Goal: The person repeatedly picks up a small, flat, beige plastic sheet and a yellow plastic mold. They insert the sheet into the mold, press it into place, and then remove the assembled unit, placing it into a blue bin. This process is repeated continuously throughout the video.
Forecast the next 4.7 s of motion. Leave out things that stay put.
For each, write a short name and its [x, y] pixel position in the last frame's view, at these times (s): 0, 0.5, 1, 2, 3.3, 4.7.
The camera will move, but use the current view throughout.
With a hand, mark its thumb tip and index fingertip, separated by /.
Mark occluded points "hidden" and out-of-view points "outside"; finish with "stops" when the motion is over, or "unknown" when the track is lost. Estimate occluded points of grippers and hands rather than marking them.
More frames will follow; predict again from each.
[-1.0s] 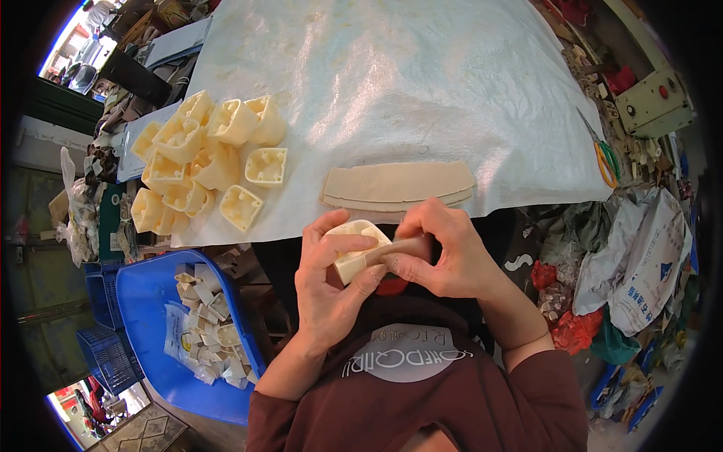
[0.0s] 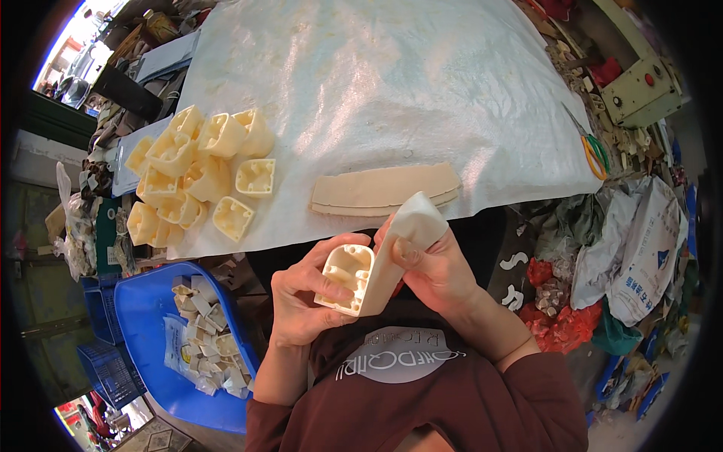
pale yellow plastic heel-shaped mold: [348, 278] [361, 276] [360, 267] [366, 277] [389, 271] [371, 249]
curved beige sheet strip: [402, 244] [407, 227] [409, 229] [406, 248] [405, 260] hidden
left hand: [351, 327]/[349, 297] [367, 320]/[356, 295] [377, 306]/[351, 289] [380, 319]/[363, 282] [411, 294]/[397, 247] [368, 267]/[347, 197]
right hand: [403, 244]/[391, 226] [399, 240]/[376, 227] [404, 241]/[390, 225] [405, 254]/[412, 245] [411, 291]/[371, 210] [372, 286]/[365, 212]

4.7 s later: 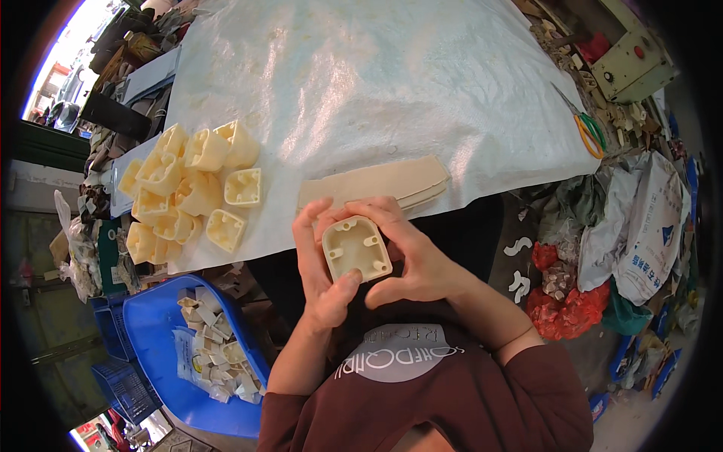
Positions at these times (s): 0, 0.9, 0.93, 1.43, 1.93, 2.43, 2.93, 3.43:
pale yellow plastic heel-shaped mold: [357, 251] [362, 268] [363, 268] [363, 262] [348, 241] [366, 227] [364, 241] [365, 256]
curved beige sheet strip: hidden [355, 240] [350, 241] [357, 238] [364, 234] [371, 230] [367, 247] [367, 255]
left hand: [354, 270]/[331, 201] [330, 243]/[354, 203] [322, 246]/[355, 202] [332, 227]/[341, 191] [289, 226]/[330, 195] [361, 255]/[344, 196] [336, 250]/[350, 211] [374, 275]/[363, 211]
right hand: [360, 289]/[349, 215] [369, 294]/[347, 233] [373, 279]/[349, 230] [370, 242]/[344, 224] [363, 277]/[348, 213] [367, 265]/[374, 195] [390, 249]/[368, 204] [398, 239]/[362, 209]

